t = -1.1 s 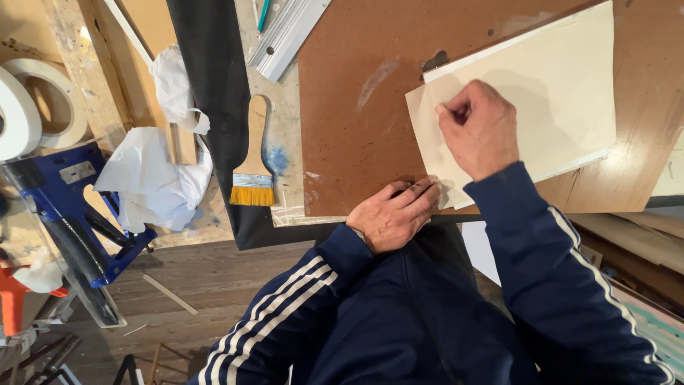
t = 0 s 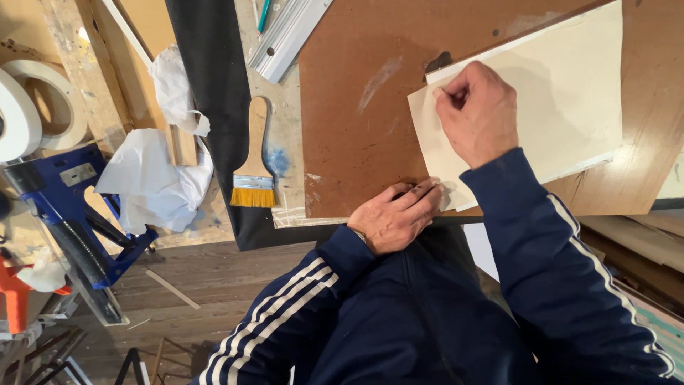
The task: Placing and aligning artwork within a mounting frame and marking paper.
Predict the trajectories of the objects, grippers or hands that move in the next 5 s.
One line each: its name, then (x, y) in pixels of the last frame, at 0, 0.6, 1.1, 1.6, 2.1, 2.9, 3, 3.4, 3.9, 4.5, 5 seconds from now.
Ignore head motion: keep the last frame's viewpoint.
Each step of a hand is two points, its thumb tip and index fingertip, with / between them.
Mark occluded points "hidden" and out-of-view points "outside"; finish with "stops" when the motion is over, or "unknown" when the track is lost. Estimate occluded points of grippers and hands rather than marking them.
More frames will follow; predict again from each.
stack of cream and white paper sheets: (524, 104) (528, 109) (552, 124) (544, 132) (562, 137) (544, 136) (545, 137) (548, 142) (539, 143) (538, 147) (537, 141)
left hand: (429, 217)/(439, 193) (431, 224)/(442, 199) (463, 106)/(462, 53) (491, 251)/(502, 215) (466, 212)/(486, 188) (489, 223)/(489, 197) (489, 221)/(490, 196) (427, 221)/(439, 195) (449, 242)/(463, 219) (443, 238)/(460, 217) (437, 242)/(452, 222)
right hand: (438, 94)/(457, 100) (456, 122)/(474, 127) (547, 201)/(550, 201) (582, 119)/(612, 104) (534, 145)/(546, 112) (499, 129)/(479, 102) (492, 140)/(475, 109) (472, 120)/(496, 120) (466, 116)/(491, 120) (454, 143)/(478, 147) (431, 185)/(453, 185)

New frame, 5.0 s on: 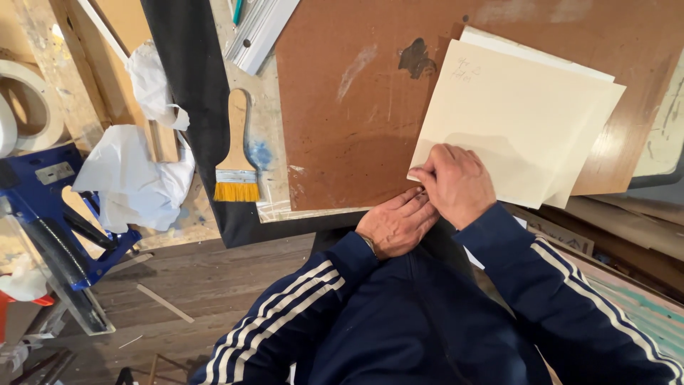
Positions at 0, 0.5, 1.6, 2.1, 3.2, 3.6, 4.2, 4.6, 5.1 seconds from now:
stack of cream and white paper sheets: (513, 121) (520, 120) (522, 129) (522, 125) (527, 106) (527, 104) (525, 116) (527, 115) (497, 116)
left hand: (423, 230)/(437, 209) (428, 217)/(444, 194) (423, 202)/(436, 173) (424, 199)/(438, 171) (439, 201)/(461, 175) (437, 199)/(459, 175) (443, 175)/(446, 147) (426, 151)/(431, 123) (403, 163)/(393, 138)
right hand: (413, 171)/(434, 170) (432, 139)/(452, 142) (456, 58)/(479, 63) (454, 62)/(479, 69) (490, 86)/(491, 120) (475, 80)/(474, 118) (552, 163)/(544, 179) (543, 204)/(531, 211) (595, 142)/(629, 122)

